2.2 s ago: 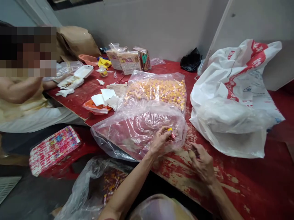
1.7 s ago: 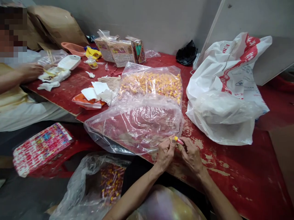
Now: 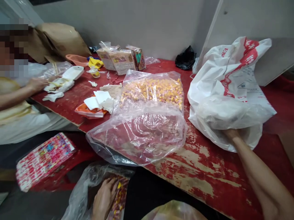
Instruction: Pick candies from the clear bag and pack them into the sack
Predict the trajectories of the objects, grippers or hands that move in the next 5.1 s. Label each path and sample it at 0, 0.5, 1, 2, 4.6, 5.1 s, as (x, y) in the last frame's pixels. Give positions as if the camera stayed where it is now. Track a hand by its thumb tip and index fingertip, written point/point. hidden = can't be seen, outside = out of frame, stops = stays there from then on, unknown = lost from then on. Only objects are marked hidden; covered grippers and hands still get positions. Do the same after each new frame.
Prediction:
clear plastic tube: hidden hidden (208, 148) (193, 159) hidden hidden
left hand: (116, 180)/(118, 179) (165, 116)/(166, 117) unknown

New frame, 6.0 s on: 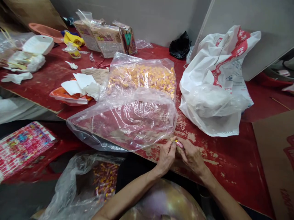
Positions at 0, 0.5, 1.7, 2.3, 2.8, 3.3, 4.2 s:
yellow and pink candy: (178, 142) (189, 148) hidden hidden hidden hidden hidden
yellow and pink candy: hidden hidden hidden hidden (164, 128) (171, 138) (185, 148)
left hand: (175, 142)/(178, 137) (171, 141)/(174, 135) (97, 167)/(99, 166) unknown
right hand: (180, 147)/(177, 139) (189, 148)/(191, 151) unknown

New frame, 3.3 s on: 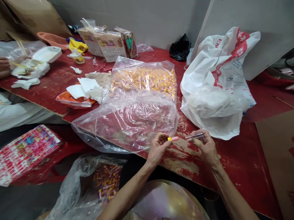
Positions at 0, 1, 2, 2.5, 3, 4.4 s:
yellow and pink candy: (173, 139) (187, 149) (102, 178) hidden hidden hidden
left hand: (172, 141)/(168, 137) (174, 146)/(179, 140) (106, 175)/(103, 175) (134, 111)/(136, 111) (139, 105)/(140, 107) (167, 144)/(171, 137)
right hand: (193, 139)/(195, 133) (188, 149)/(188, 152) unknown

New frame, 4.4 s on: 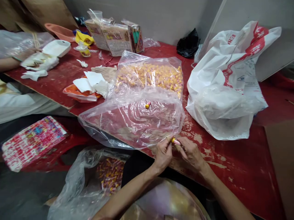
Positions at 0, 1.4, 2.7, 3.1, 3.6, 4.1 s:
yellow and pink candy: (175, 141) (188, 150) (195, 147) (188, 143) (188, 147) hidden
clear plastic tube: (179, 144) (192, 151) hidden (192, 146) (193, 149) hidden
left hand: (172, 143)/(176, 137) (186, 151)/(190, 148) (177, 139)/(179, 135) (173, 144)/(176, 139) (175, 146)/(178, 141) (176, 146)/(179, 141)
right hand: (178, 144)/(175, 141) (188, 151)/(187, 153) (196, 151)/(198, 153) (191, 141)/(192, 148) (190, 149)/(189, 146) (198, 155)/(193, 153)

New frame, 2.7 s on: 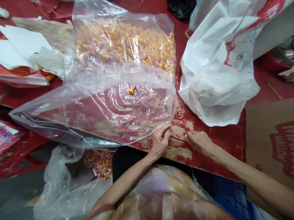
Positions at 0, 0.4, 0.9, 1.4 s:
left hand: (169, 130)/(172, 125) (165, 136)/(168, 130) (167, 139)/(171, 132) (168, 137)/(171, 131)
right hand: (186, 138)/(188, 139) (185, 131)/(184, 137) (184, 141)/(182, 136) (189, 142)/(184, 140)

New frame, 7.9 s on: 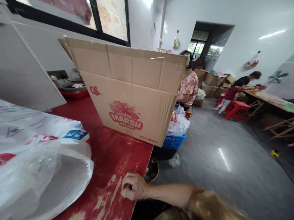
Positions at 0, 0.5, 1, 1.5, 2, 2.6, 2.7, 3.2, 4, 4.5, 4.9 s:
clear plastic tube: (129, 186) (129, 187) (119, 201) outside outside outside outside outside hidden hidden hidden
right hand: (122, 195)/(123, 191) (120, 197)/(122, 192) (121, 208)/(114, 207) outside outside (120, 211)/outside (119, 212)/outside outside outside outside outside

